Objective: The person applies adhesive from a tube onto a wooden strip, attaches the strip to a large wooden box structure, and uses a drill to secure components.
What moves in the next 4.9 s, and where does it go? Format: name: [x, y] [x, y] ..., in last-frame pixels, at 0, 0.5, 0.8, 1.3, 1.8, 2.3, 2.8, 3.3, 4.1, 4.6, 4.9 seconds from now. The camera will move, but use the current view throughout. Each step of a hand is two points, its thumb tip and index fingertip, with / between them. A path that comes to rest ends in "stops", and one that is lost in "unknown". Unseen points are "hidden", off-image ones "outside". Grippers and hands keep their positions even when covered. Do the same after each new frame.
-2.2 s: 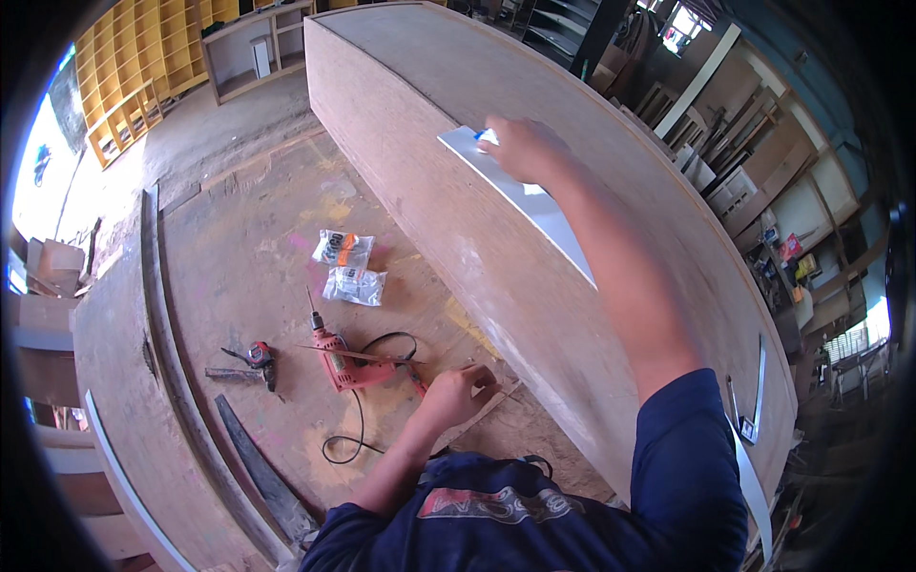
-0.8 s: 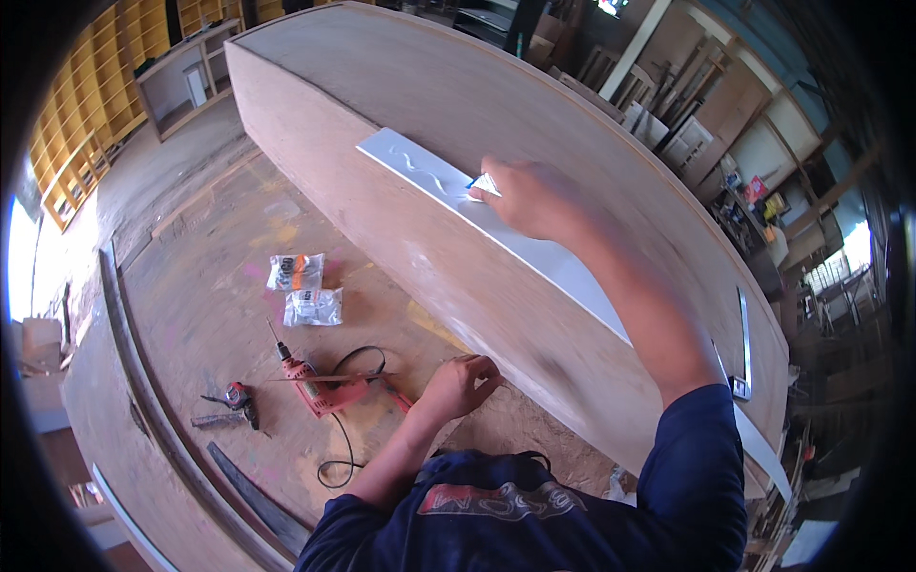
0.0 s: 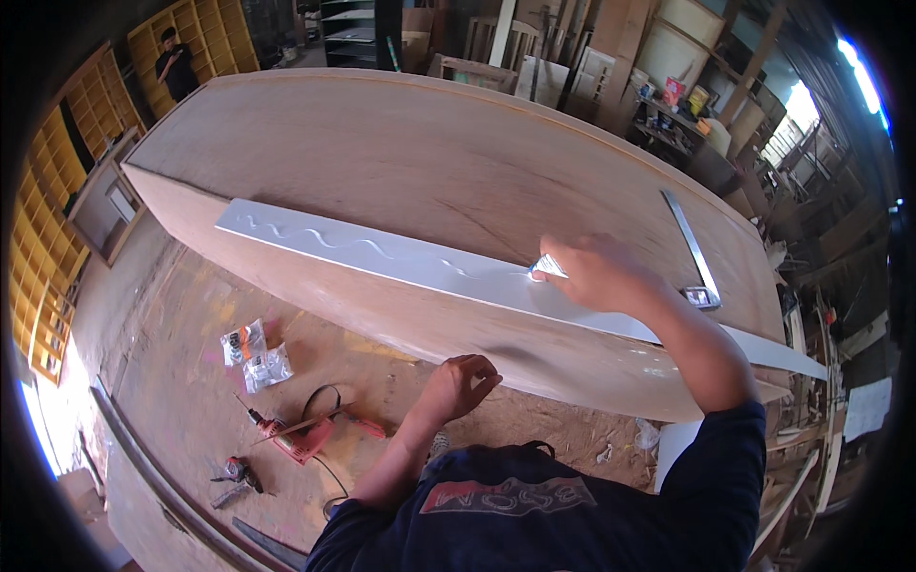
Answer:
blue and white adhesive tube: [548, 267] [695, 322] [736, 344] [774, 347] [802, 349] [811, 354] [766, 345] [766, 353] [812, 360] [775, 360] [755, 358]
long wooden strip with white face: [494, 282] [494, 282] [494, 282] [494, 282] [494, 282] [695, 348] [787, 363] [787, 363] [777, 365] [731, 368] [717, 362]
left hand: [497, 379]/[489, 376] [605, 408]/[602, 403] [660, 427]/[657, 420] [738, 430]/[743, 421] [769, 378]/[772, 347] [737, 367]/[748, 320] [695, 389]/[696, 360] [697, 414]/[699, 402] [759, 377]/[764, 343] [712, 384]/[721, 339] [704, 379]/[712, 333]
right hand: [539, 280]/[553, 265] [673, 329]/[679, 315] [719, 345]/[723, 335] [761, 351]/[762, 347] [789, 354]/[789, 348] [797, 356]/[797, 350] [748, 348]/[747, 337] [750, 353]/[751, 342] [800, 358]/[798, 350] [759, 364]/[756, 352] [737, 364]/[735, 350]

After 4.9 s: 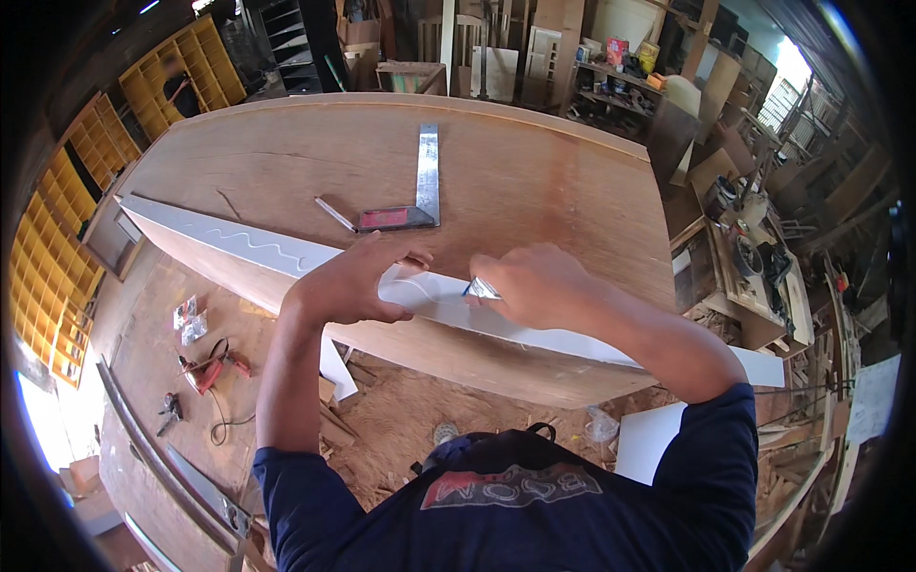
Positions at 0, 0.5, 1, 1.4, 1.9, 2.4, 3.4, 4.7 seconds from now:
blue and white adhesive tube: [482, 290] [586, 312] [688, 348] [735, 363] [768, 369] [794, 292] [588, 194] [588, 194]
long wooden strip with white face: [429, 297] [450, 303] [571, 332] [593, 339] [590, 338] [579, 336] [336, 255] [310, 252]
metal try square with red handle: [426, 193] [426, 193] [426, 193] [426, 193] [426, 193] [426, 193] [412, 159] [415, 166]
left hand: [404, 318]/[424, 260] [434, 333]/[453, 263] [566, 364]/[589, 303] [587, 369]/[606, 307] [581, 368]/[597, 306] [597, 378]/[605, 309] [312, 378]/[302, 356] [283, 296]/[279, 281]
right hand: [475, 303]/[493, 286] [576, 324]/[594, 310] [688, 357]/[698, 345] [740, 367]/[745, 357] [770, 373]/[775, 366] [798, 309]/[802, 283] [399, 226]/[384, 203] [499, 300]/[503, 288]

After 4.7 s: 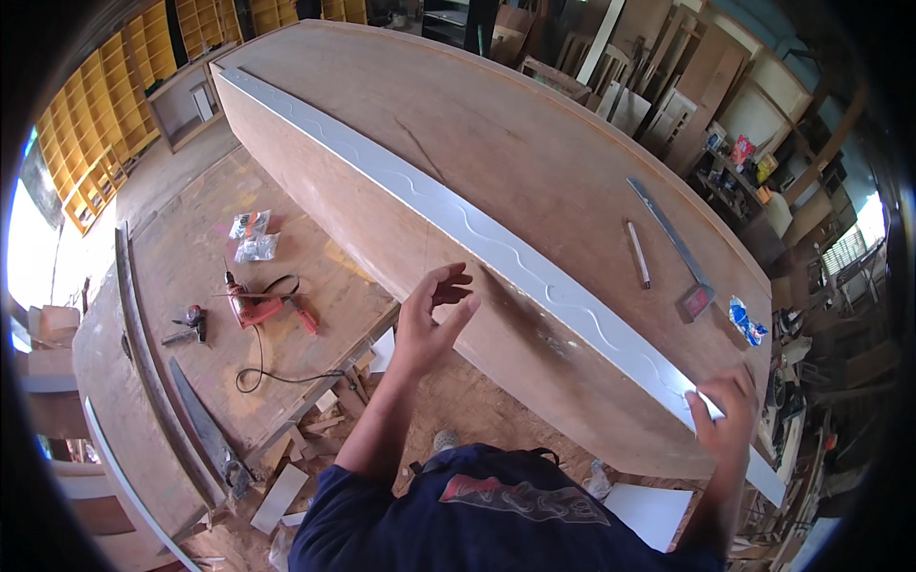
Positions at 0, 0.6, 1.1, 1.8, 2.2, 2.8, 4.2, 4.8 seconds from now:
long wooden strip with white face: [515, 260] [503, 246] [514, 219] [525, 146] [454, 130] [403, 142] [482, 226] [488, 240]
left hand: [477, 302]/[466, 277] [488, 254]/[488, 273] [503, 229]/[483, 200] [484, 161]/[511, 99] [390, 141]/[422, 93] [368, 150]/[380, 104] [416, 206]/[439, 179] [463, 252]/[470, 240]
right hand: [694, 396]/[705, 389] [699, 439]/[705, 440] [766, 409]/[770, 404] [759, 382]/[789, 337] [700, 356]/[718, 298] [577, 292]/[597, 243] [538, 291]/[560, 264] [524, 312]/[537, 277]

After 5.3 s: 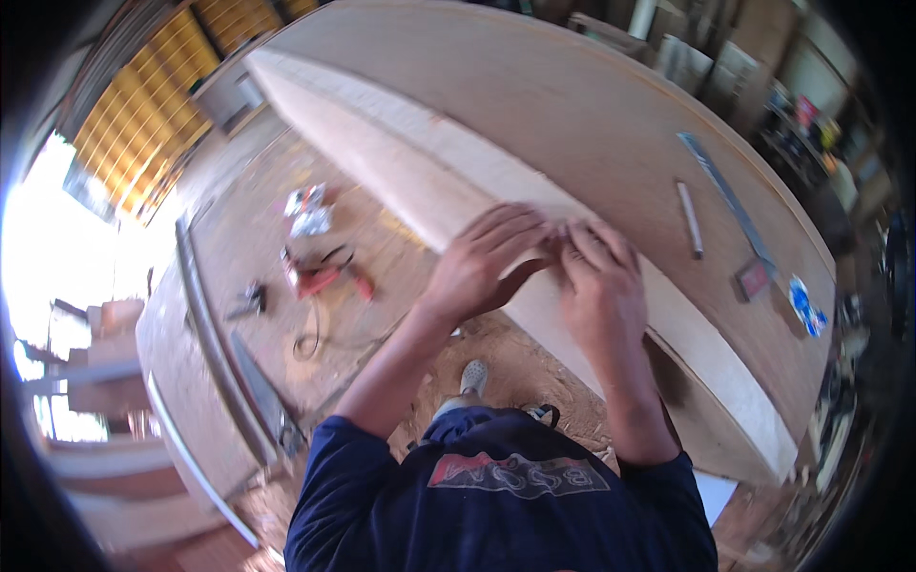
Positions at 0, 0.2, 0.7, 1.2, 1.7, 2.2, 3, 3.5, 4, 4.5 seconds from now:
long wooden strip with white face: [522, 186] [550, 175] [553, 156] [591, 222] [610, 254] [570, 245] [566, 262] [597, 170] stops
left hand: [540, 252]/[540, 228] [553, 249]/[550, 230] [555, 248]/[554, 229] [535, 239]/[546, 224] [512, 233]/[536, 215] [509, 237]/[532, 220] [659, 363]/[666, 341] [638, 357]/[650, 342] [426, 375]/[420, 377] [343, 361]/[337, 359]
right hand: [565, 264]/[564, 235] [583, 269]/[567, 240] [592, 261]/[579, 236] [648, 342]/[653, 332] [788, 477]/[785, 475] [788, 465]/[795, 469] [699, 409]/[716, 386] [684, 400]/[698, 385] [489, 346]/[489, 342] [354, 300]/[340, 280]

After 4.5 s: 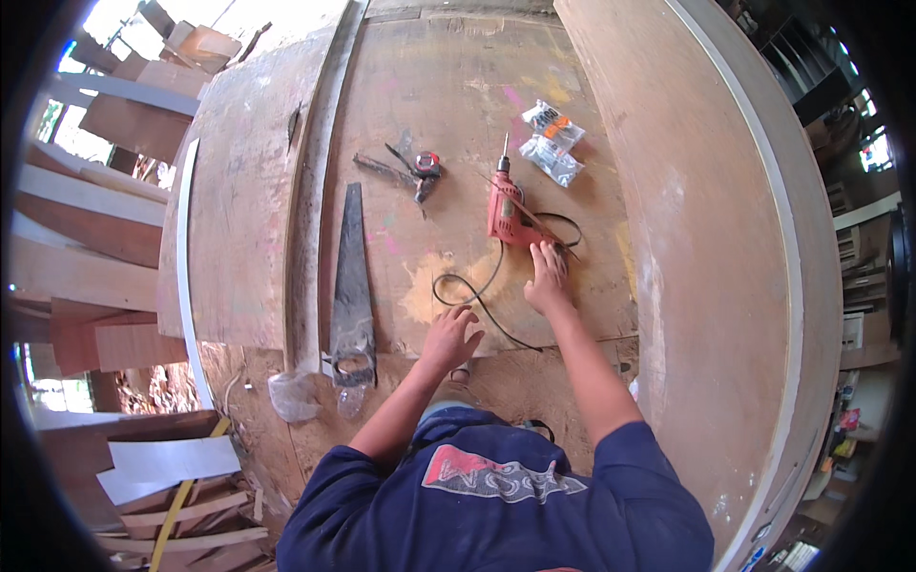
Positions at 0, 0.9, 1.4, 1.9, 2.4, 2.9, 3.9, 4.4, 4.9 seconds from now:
red corded electric drill: [505, 212] [510, 294] [539, 439] outside outside outside outside outside [748, 531]
left hand: [482, 335]/[473, 324] [480, 247]/[538, 252] [573, 522]/[654, 486] outside outside outside outside outside [756, 540]/[758, 528]
right hand: [531, 278]/[535, 247] [518, 362]/[537, 333] [538, 494]/[535, 500] outside outside outside outside [678, 571]/outside [695, 550]/[687, 551]

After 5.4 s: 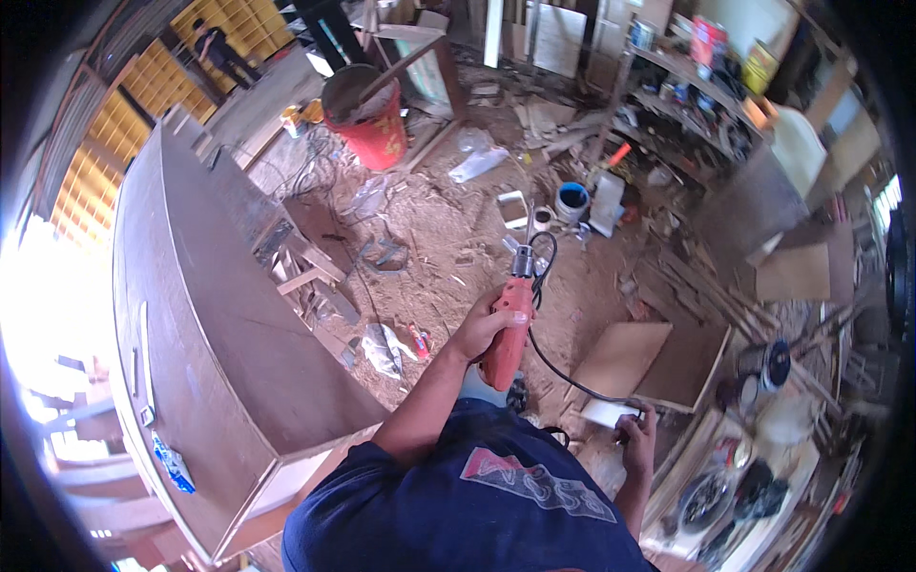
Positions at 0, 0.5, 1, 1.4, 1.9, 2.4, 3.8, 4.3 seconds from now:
red corded electric drill: [508, 329] [418, 215] [349, 201] [316, 187] [257, 185] [245, 195] [242, 198] [234, 190]
left hand: [519, 316]/[527, 291] [415, 199]/[423, 195] [345, 187]/[348, 191] [312, 172]/[309, 186] [258, 173]/[252, 188] [250, 185]/[243, 198] [247, 190]/[237, 195] [240, 183]/[230, 196]
right hand: [625, 417]/[633, 402] [618, 177]/[621, 160] [456, 53]/[448, 58] [329, 68]/[326, 83] [257, 94]/[259, 94] [223, 135]/[224, 134] [222, 172]/[218, 173] [236, 178]/[231, 187]

